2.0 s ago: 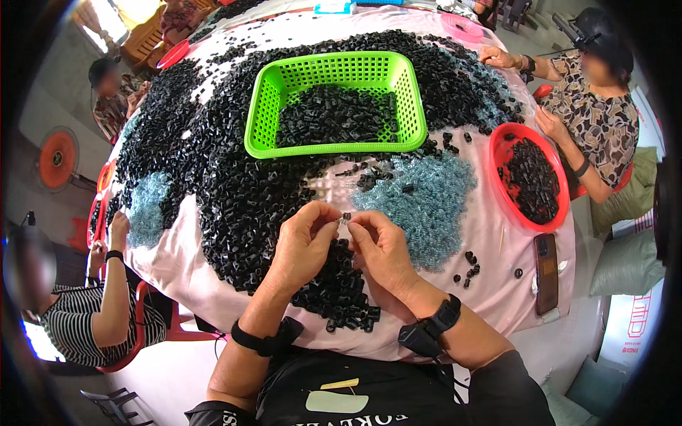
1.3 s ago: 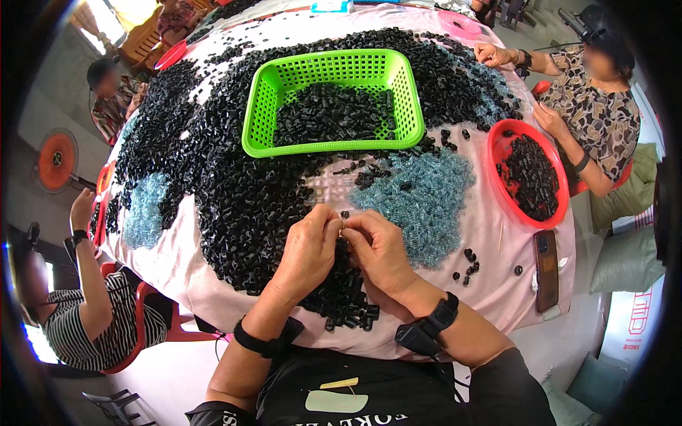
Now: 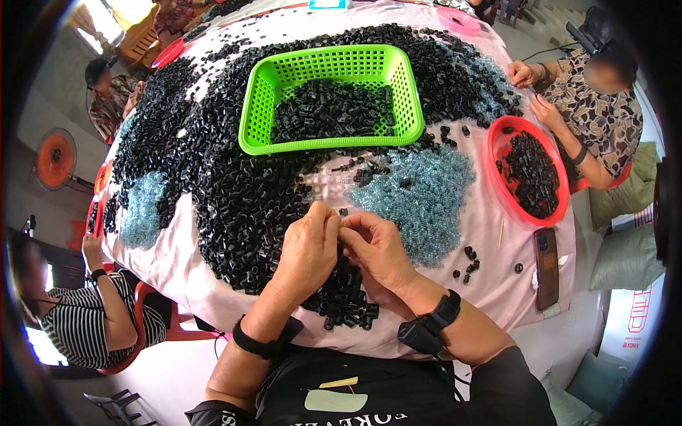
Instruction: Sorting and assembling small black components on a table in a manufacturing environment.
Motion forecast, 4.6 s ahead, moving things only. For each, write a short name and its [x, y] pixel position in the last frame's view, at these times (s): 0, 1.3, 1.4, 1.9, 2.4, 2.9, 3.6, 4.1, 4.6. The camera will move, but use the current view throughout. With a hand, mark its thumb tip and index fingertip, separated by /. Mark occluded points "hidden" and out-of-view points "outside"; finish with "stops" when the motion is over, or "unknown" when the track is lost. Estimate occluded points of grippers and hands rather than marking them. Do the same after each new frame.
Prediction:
small black plastic housing: hidden [349, 221] [345, 220] [345, 223] [372, 201] [357, 217] [356, 215] [344, 221] [343, 222]
left hand: [336, 218]/[331, 221] [330, 212]/[333, 207] [330, 213]/[333, 208] [334, 220]/[343, 215] [333, 203]/[340, 197] [340, 218]/[345, 208] [332, 238]/[341, 229] [338, 219]/[340, 212] [335, 220]/[341, 212]
right hand: [340, 231]/[338, 230] [352, 216]/[346, 216] [352, 217]/[345, 213] [346, 230]/[341, 209] [367, 208]/[365, 187] [353, 220]/[351, 211] [353, 218]/[352, 210] [340, 228]/[339, 215] [340, 228]/[340, 214]

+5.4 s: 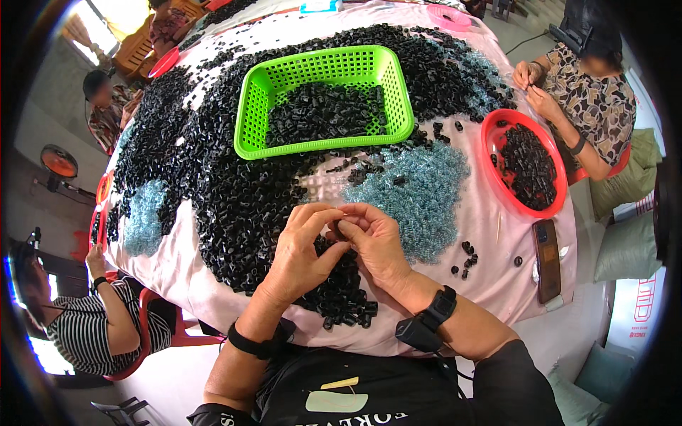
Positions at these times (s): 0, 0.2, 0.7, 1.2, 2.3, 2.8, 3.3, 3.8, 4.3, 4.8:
left hand: [339, 238]/[341, 214] [341, 241]/[341, 212] [334, 240]/[335, 211] [333, 230]/[333, 213] [329, 216]/[331, 209] [319, 206]/[325, 206] [325, 219]/[330, 210] [338, 242]/[335, 214] [340, 240]/[337, 224] [342, 239]/[333, 230]

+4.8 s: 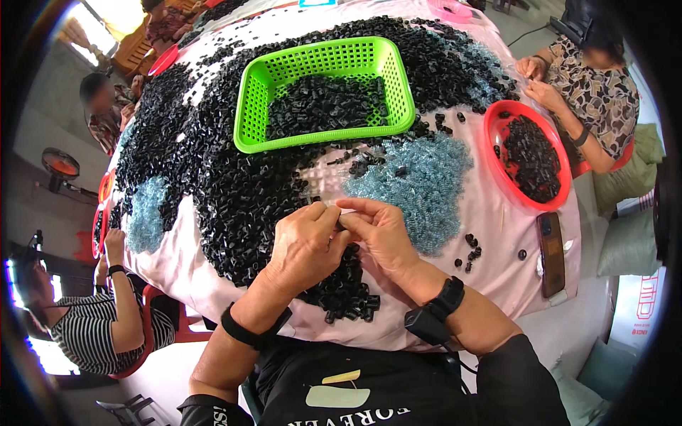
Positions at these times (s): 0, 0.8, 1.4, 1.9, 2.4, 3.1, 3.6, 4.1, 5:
left hand: [344, 233]/[334, 223] [340, 233]/[335, 219] [346, 233]/[339, 217] [343, 234]/[339, 209] [326, 217]/[333, 209] [337, 233]/[338, 209] [342, 236]/[339, 211] [342, 230]/[341, 197] [321, 218]/[327, 207]

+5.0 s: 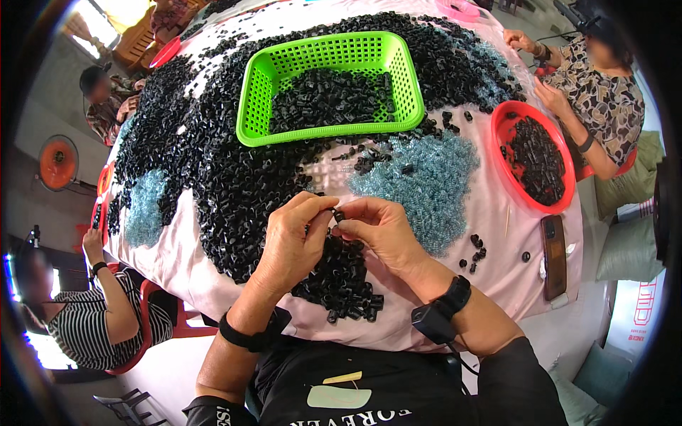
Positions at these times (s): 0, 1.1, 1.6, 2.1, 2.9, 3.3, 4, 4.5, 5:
left hand: [326, 214]/[332, 203] [343, 227]/[345, 196] [344, 228]/[349, 199] [343, 224]/[347, 201] [305, 129]/[291, 94] [305, 187]/[305, 184] [312, 188]/[310, 183] [316, 183]/[317, 176] [318, 195]/[315, 189]
right hand: [340, 225]/[336, 214] [344, 213]/[339, 211] [345, 211]/[339, 214] [346, 208]/[339, 214] [354, 202]/[341, 193] [334, 229]/[328, 200] [383, 199]/[346, 181] [377, 209]/[343, 181] [387, 213]/[362, 170]

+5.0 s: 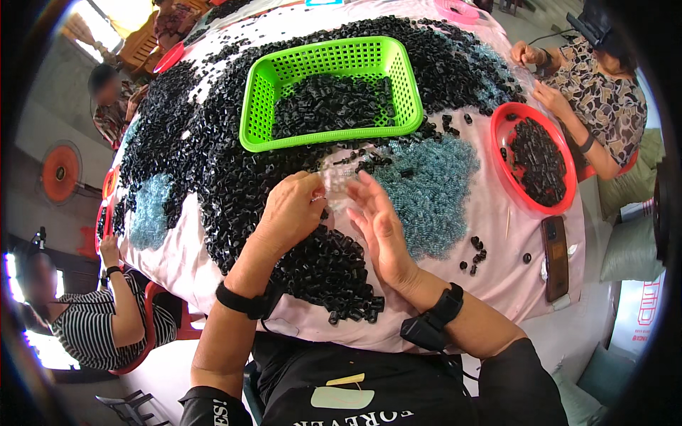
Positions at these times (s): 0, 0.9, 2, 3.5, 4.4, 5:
small black plastic housing: hidden hidden [345, 212] [335, 222] [345, 215] [345, 213]
left hand: [320, 198]/[317, 192] [324, 204]/[325, 199] [324, 203]/[328, 193] [330, 228]/[330, 220] [331, 207]/[330, 175] [325, 208]/[329, 184]
right hand: [386, 216]/[362, 174] [379, 221]/[354, 176] [345, 216]/[341, 215] [350, 216]/[347, 205] [351, 211]/[340, 205] [350, 211]/[341, 203]

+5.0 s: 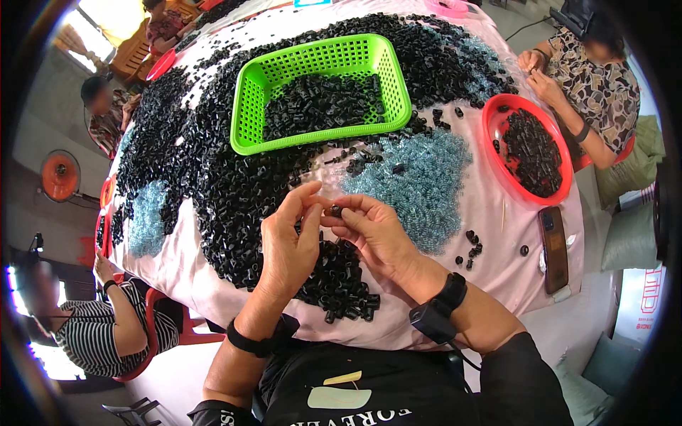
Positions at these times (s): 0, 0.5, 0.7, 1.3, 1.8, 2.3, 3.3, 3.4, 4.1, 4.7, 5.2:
small black plastic housing: [337, 212] [341, 206] [362, 182] [353, 194] [346, 207] [343, 211] [341, 214] [340, 213] [341, 213] [333, 213] [331, 212]
left hand: [316, 208]/[320, 184] [323, 208]/[328, 186] [322, 202]/[327, 190] [331, 212]/[329, 204] [333, 241]/[333, 229] [303, 222]/[306, 214] [291, 226]/[293, 220] [293, 228]/[294, 222] [299, 227]/[299, 218] [297, 211]/[298, 208] [306, 214]/[306, 209]
right hand: [342, 210]/[333, 202] [345, 204]/[336, 193] [363, 186]/[356, 173] [355, 195]/[350, 187] [345, 210]/[342, 202] [343, 211]/[337, 206] [339, 213]/[335, 208] [339, 214]/[335, 209] [338, 211]/[334, 206] [331, 213]/[327, 207] [331, 214]/[326, 206]

